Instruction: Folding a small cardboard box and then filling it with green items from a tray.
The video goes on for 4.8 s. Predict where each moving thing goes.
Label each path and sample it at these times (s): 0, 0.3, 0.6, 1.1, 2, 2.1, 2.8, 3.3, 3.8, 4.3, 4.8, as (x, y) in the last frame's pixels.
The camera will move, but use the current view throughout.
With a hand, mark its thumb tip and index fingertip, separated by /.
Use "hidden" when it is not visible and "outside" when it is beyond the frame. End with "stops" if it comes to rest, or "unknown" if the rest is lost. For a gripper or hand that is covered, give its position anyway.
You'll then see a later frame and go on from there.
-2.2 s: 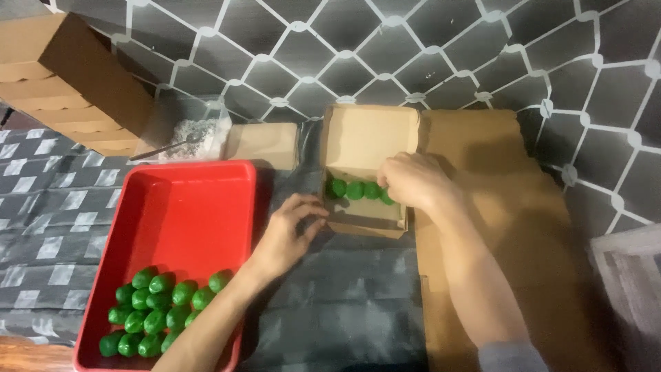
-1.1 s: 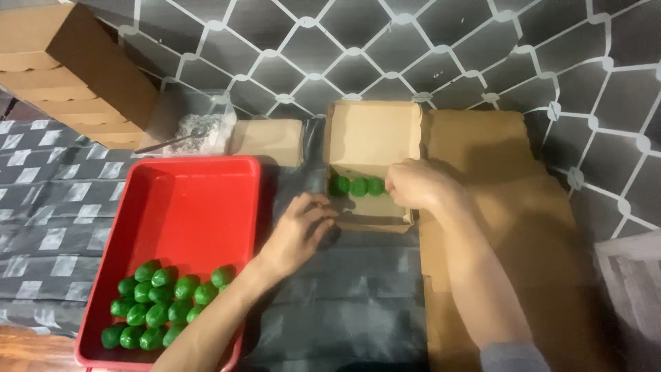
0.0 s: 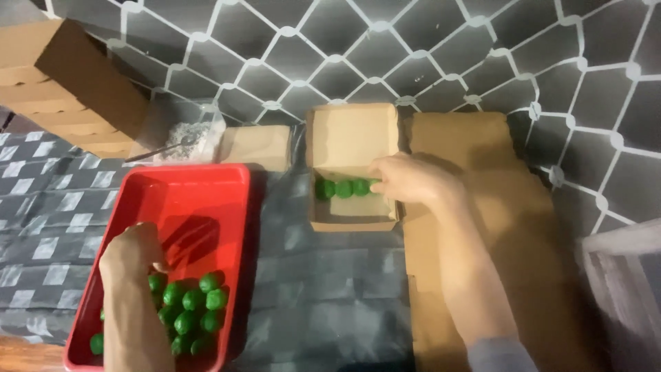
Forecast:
green ball: (156, 281) (187, 261) (227, 234) (290, 193) (329, 202) (329, 206) (326, 201) (322, 203) stops
left hand: (164, 273)/(156, 268) (157, 284)/(159, 254) (156, 271)/(171, 244) (306, 196)/(302, 186) (315, 189)/(312, 182) (316, 188)/(311, 181) (314, 189)/(312, 183) (313, 188)/(313, 182) (314, 187)/(310, 180) (244, 247)/(227, 243) (241, 242)/(234, 236)
right hand: (377, 185)/(371, 173) (376, 184)/(378, 179) (376, 183)/(373, 174) (360, 188)/(343, 172) (338, 207)/(322, 193) (339, 210)/(327, 200) (330, 213)/(334, 204) (330, 210)/(332, 203) (338, 209)/(329, 200) (338, 209)/(334, 206) (341, 209)/(335, 203)

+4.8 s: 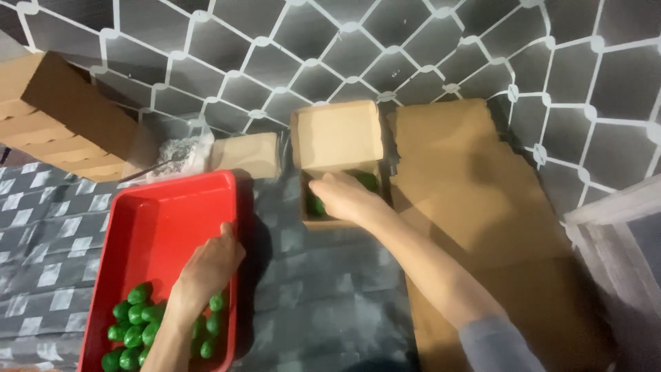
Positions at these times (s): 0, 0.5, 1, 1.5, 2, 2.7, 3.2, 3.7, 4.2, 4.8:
green ball: hidden hidden (176, 302) (261, 205) (329, 188) (327, 203) (333, 202) stops
green ball: (139, 293) (139, 293) (139, 293) (139, 293) (139, 293) (139, 293) (139, 293) (139, 293) (151, 278) (171, 258)
left hand: (237, 248)/(230, 243) (197, 265)/(203, 264) (170, 305)/(180, 299) (265, 219)/(252, 196) (307, 195)/(300, 183) (308, 203)/(302, 193) (289, 207)/(285, 190) (118, 293)/(125, 287) (135, 292)/(142, 288) (183, 273)/(181, 259)
right hand: (332, 206)/(326, 201) (332, 209)/(326, 202) (331, 201)/(329, 207) (316, 201)/(291, 179) (333, 194)/(316, 184) (344, 207)/(335, 200) (345, 207)/(342, 200) (351, 183)/(349, 168) (357, 182)/(352, 160) (361, 184)/(353, 164)

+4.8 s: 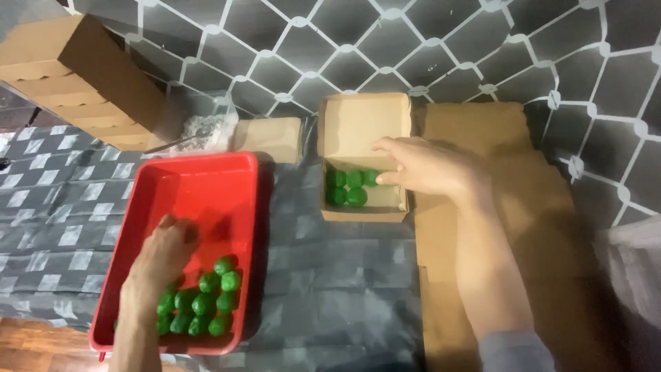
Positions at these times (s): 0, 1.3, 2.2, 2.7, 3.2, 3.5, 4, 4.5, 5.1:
green ball: (189, 234) hidden (366, 194) stops
green ball: (225, 266) (225, 266) (225, 266) (225, 266) (218, 266) (261, 204) (369, 173) (382, 188) hidden
left hand: (200, 249)/(198, 236) (329, 192)/(332, 182) (329, 190)/(331, 183) (221, 237)/(225, 226) (230, 274)/(222, 260) (272, 221)/(261, 193) (362, 193)/(367, 162) (380, 243)/(368, 208) (377, 235)/(363, 209)
right hand: (388, 179)/(381, 158) (385, 197)/(376, 191) (390, 196)/(378, 194) (399, 167)/(394, 141) (396, 174)/(397, 151) (378, 179)/(362, 158) (373, 186)/(360, 169) (394, 196)/(382, 185) (390, 187)/(383, 185)

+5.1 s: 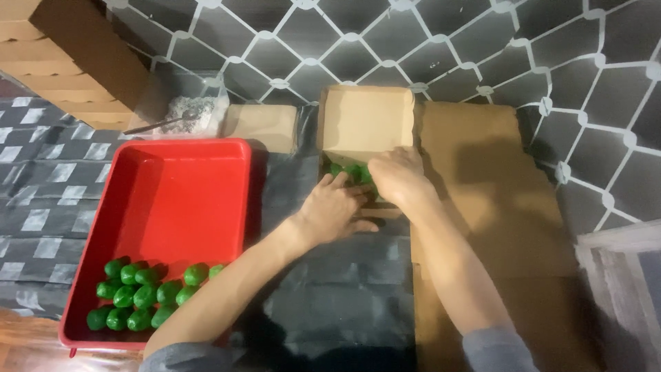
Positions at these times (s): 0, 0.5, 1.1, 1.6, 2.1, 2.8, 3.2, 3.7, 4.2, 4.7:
left hand: (373, 231)/(358, 204) (374, 191)/(360, 187) (337, 197)/(334, 190) (323, 193)/(333, 191) (325, 186)/(334, 185) (317, 187)/(332, 182) (313, 186)/(328, 176) (331, 178)/(337, 175) (391, 233)/(377, 205) (389, 247)/(384, 205)
right hand: (387, 183)/(380, 181) (387, 174)/(378, 178) (387, 175)/(380, 182) (384, 181)/(378, 182) (417, 177)/(405, 176) (379, 187)/(374, 184) (356, 197)/(362, 188) (370, 153)/(371, 152) (385, 141)/(411, 133) (396, 139)/(398, 130)

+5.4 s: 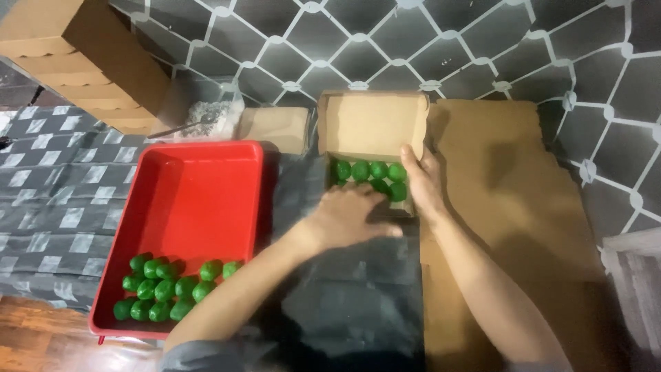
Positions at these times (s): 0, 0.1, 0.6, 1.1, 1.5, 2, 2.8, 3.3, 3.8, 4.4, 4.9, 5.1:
metal spoon: (183, 128) (183, 128) (183, 128) (183, 128) hidden hidden hidden (203, 117) (181, 124) (188, 130) stops
left hand: (404, 232)/(383, 201) (391, 196)/(377, 189) (342, 190)/(338, 188) (392, 230)/(370, 205) (186, 103)/(194, 106) (194, 127)/(197, 128) (203, 120)/(200, 123) (195, 119)/(199, 124) (172, 131)/(173, 141) (180, 140)/(183, 141) (170, 134)/(173, 145) (172, 135)/(175, 145)

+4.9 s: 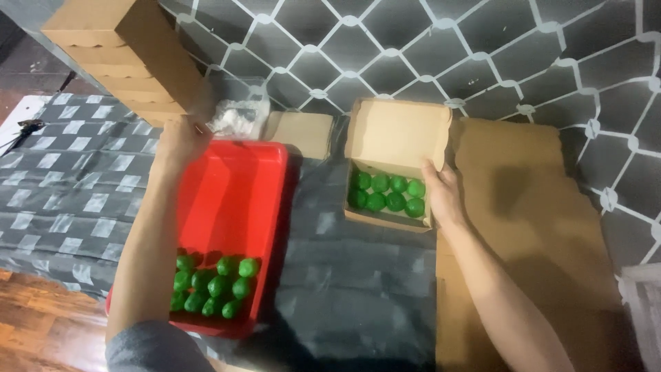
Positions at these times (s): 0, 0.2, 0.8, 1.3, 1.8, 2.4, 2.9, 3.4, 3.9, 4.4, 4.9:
metal spoon: (216, 126) (215, 125) (261, 128) (361, 182) (390, 209) (392, 211) (393, 212) (389, 209) (371, 205) (247, 117) (209, 122)
spoonful of white shavings: (231, 119) (230, 119) (282, 116) (379, 180) (404, 213) (403, 222) (406, 222) (403, 223) (399, 221) stops
left hand: (198, 130)/(199, 141) (201, 132)/(201, 141) (250, 134)/(254, 131) (344, 192)/(346, 190) (362, 210)/(375, 207) (365, 217)/(368, 218) (369, 217)/(372, 219) (357, 220)/(366, 220) (345, 214)/(351, 219) (230, 137)/(235, 138) (195, 136)/(203, 131)

